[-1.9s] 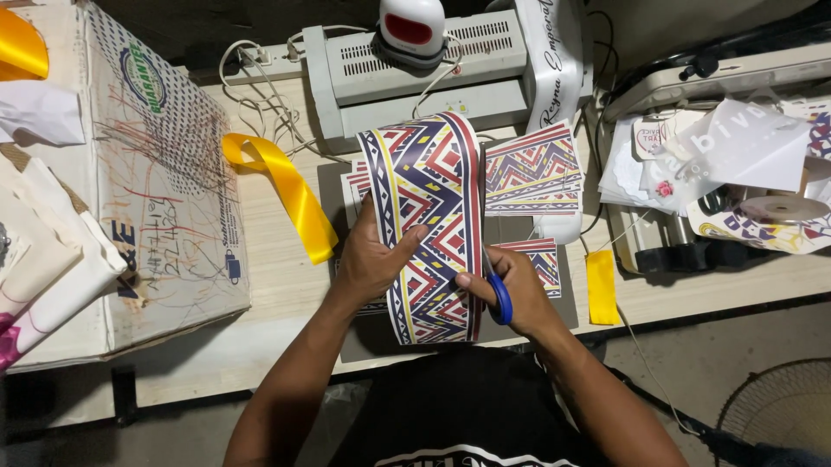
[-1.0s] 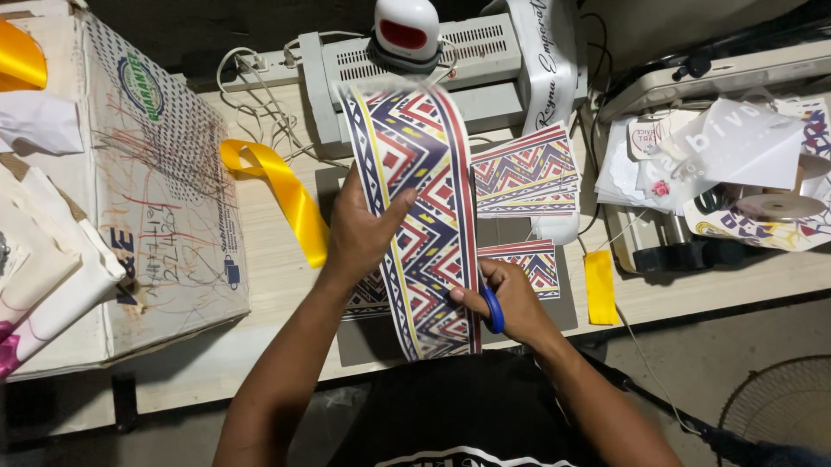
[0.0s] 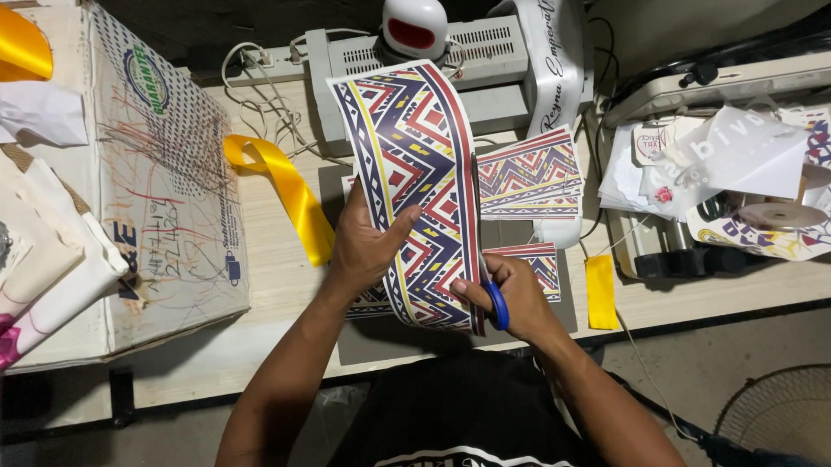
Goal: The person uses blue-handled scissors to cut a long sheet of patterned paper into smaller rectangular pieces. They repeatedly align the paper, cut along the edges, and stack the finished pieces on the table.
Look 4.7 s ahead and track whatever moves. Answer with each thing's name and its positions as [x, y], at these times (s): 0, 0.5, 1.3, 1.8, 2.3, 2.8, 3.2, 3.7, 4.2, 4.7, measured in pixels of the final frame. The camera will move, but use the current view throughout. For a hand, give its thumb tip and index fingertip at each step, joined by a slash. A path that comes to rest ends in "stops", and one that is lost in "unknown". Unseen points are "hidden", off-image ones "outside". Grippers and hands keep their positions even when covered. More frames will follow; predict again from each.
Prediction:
blue-handled scissors: [486, 271] [491, 265] [489, 265] [487, 272] [488, 271] [488, 271] [491, 275] [494, 262] [494, 259] [497, 251]
long zigzag-patterned paper strip: [422, 214] [427, 217] [430, 222] [422, 225] [422, 232] [422, 231] [425, 233] [432, 239] [432, 238] [442, 241]
left hand: [416, 209]/[406, 177] [426, 222]/[414, 189] [404, 215]/[407, 185] [412, 192]/[396, 164] [414, 205]/[396, 173] [415, 207]/[394, 175] [415, 210]/[393, 175] [424, 228]/[408, 194] [423, 229]/[409, 196] [432, 238]/[423, 206]
right hand: [454, 285]/[454, 277] [458, 284]/[456, 268] [456, 279]/[458, 274] [456, 290]/[454, 271] [457, 289]/[453, 273] [457, 289]/[455, 275] [459, 291]/[454, 272] [461, 277]/[454, 259] [460, 275]/[458, 262] [464, 270]/[460, 252]

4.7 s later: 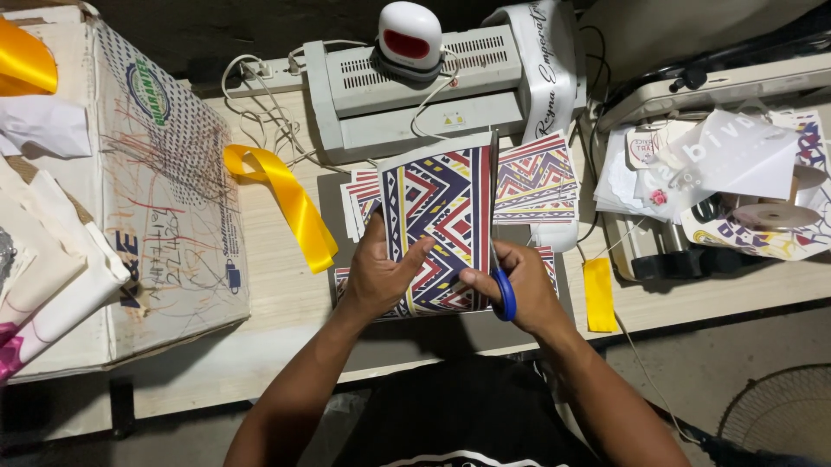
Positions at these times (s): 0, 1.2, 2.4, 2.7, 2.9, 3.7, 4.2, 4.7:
blue-handled scissors: [495, 256] [536, 218] [467, 266] [467, 265] [468, 265] [468, 261] [478, 252] [479, 250]
long zigzag-patterned paper strip: [440, 246] [433, 234] [391, 188] [391, 188] [394, 187] [397, 184] [411, 199] [415, 197]
left hand: [430, 243]/[421, 212] [485, 306]/[479, 284] [440, 216]/[438, 203] [441, 217]/[442, 204] [442, 218]/[440, 202] [444, 216]/[442, 203] [458, 234]/[457, 221] [459, 231]/[457, 219]
right hand: [462, 275]/[459, 257] [501, 243]/[496, 240] [446, 308]/[453, 299] [445, 308]/[454, 299] [444, 306]/[453, 302] [446, 299]/[457, 306] [452, 291]/[460, 293] [453, 287]/[464, 295]

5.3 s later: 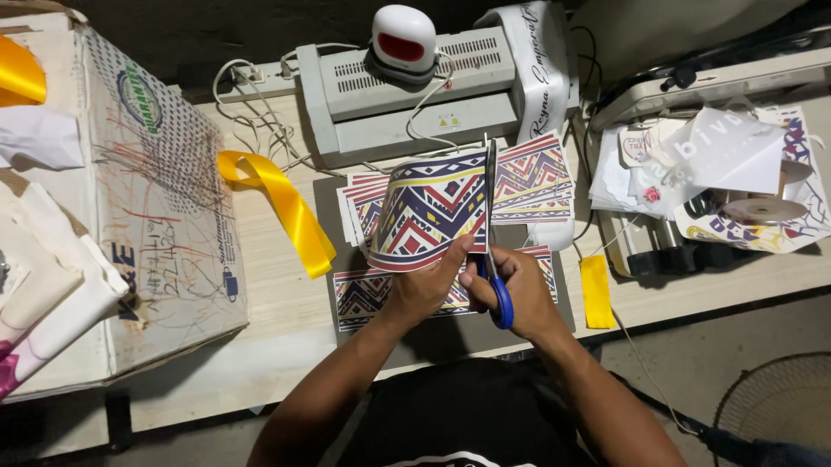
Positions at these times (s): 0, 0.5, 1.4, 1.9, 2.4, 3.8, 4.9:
blue-handled scissors: [491, 243] [491, 242] [507, 213] [460, 272] [461, 265] [457, 261] [463, 252]
long zigzag-patterned paper strip: [421, 211] [419, 212] [422, 204] [392, 172] [396, 171] [388, 181] [400, 191]
left hand: [469, 247]/[467, 232] [465, 247]/[464, 233] [454, 249]/[455, 234] [427, 209]/[432, 202] [433, 215]/[436, 206] [428, 229]/[432, 223] [435, 243]/[435, 238]
right hand: [462, 275]/[470, 281] [463, 277]/[472, 285] [468, 245]/[472, 241] [440, 315]/[445, 305] [438, 307]/[445, 299] [437, 302]/[447, 304] [440, 291]/[450, 295]

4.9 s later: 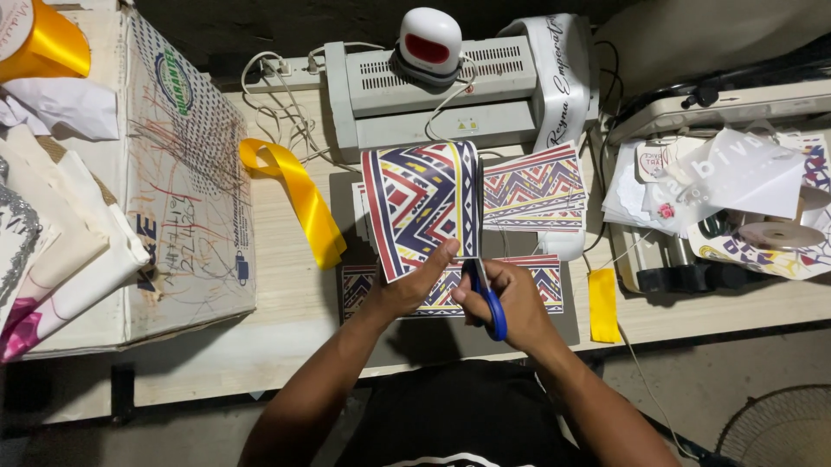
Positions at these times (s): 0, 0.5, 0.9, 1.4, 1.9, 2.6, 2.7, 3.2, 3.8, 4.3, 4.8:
blue-handled scissors: [479, 256] [484, 254] [486, 254] [494, 260] [507, 292] [502, 281] [501, 281] [498, 279] [510, 296] stops
long zigzag-patterned paper strip: [421, 192] [426, 196] [429, 193] [442, 188] [452, 205] [445, 217] [446, 216] [445, 218] [447, 208] [453, 225] [446, 225]
left hand: [453, 245]/[453, 240] [455, 256]/[459, 251] [380, 252]/[425, 216] [435, 201]/[409, 127] [440, 233]/[447, 177] [432, 249]/[443, 193] [433, 248]/[442, 192] [434, 250]/[427, 181] [430, 233]/[438, 166] [430, 248]/[442, 184] [430, 249]/[441, 186]
right hand: [455, 293]/[464, 297] [457, 286]/[467, 293] [463, 285]/[471, 291] [470, 285]/[471, 286] [471, 293]/[472, 285] [471, 299]/[466, 270] [470, 298]/[466, 273] [472, 294]/[471, 283] [474, 300]/[471, 280] [474, 302]/[468, 273] [473, 295]/[470, 275]

